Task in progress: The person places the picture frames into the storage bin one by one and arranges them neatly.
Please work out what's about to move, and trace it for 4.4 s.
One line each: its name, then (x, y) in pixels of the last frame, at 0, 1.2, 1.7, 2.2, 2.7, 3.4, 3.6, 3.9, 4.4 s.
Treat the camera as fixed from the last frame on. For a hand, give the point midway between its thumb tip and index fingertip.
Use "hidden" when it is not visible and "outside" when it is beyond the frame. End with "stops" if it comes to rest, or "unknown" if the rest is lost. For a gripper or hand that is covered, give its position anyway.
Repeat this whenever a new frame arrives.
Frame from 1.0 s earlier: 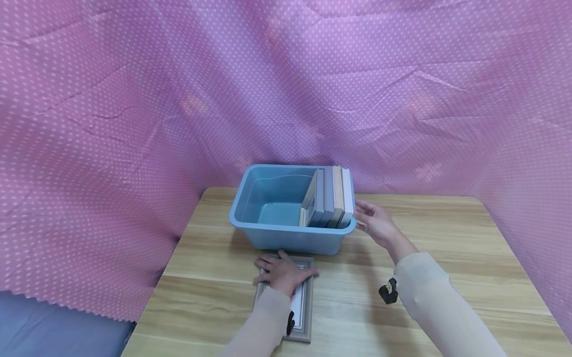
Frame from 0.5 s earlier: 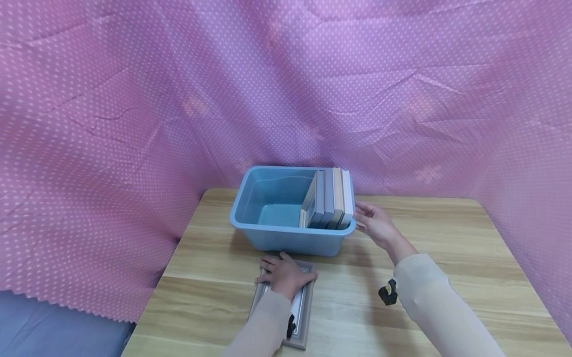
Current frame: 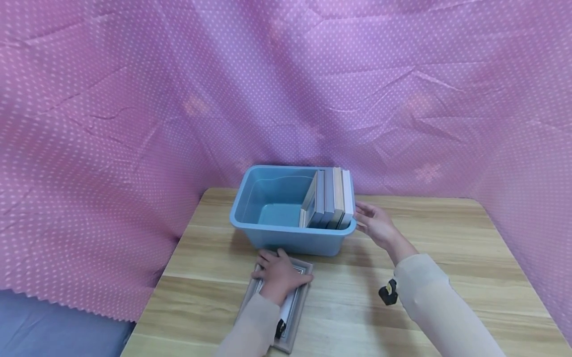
gray-brown picture frame: (275, 302) (279, 278) (266, 257) (254, 220) (256, 186) (269, 172) (273, 175) (281, 184) (285, 192)
left hand: (291, 261) (282, 248) (270, 234) (260, 209) (264, 185) (274, 174) (278, 177) (285, 185) (288, 196)

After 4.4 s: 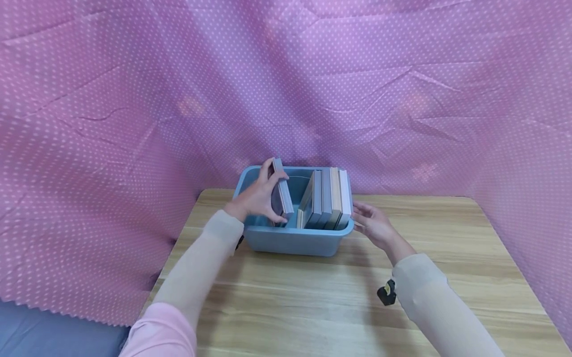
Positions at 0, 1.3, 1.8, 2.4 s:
gray-brown picture frame: (281, 193) (293, 200) (299, 201) hidden
left hand: (283, 197) (294, 204) (298, 206) unknown

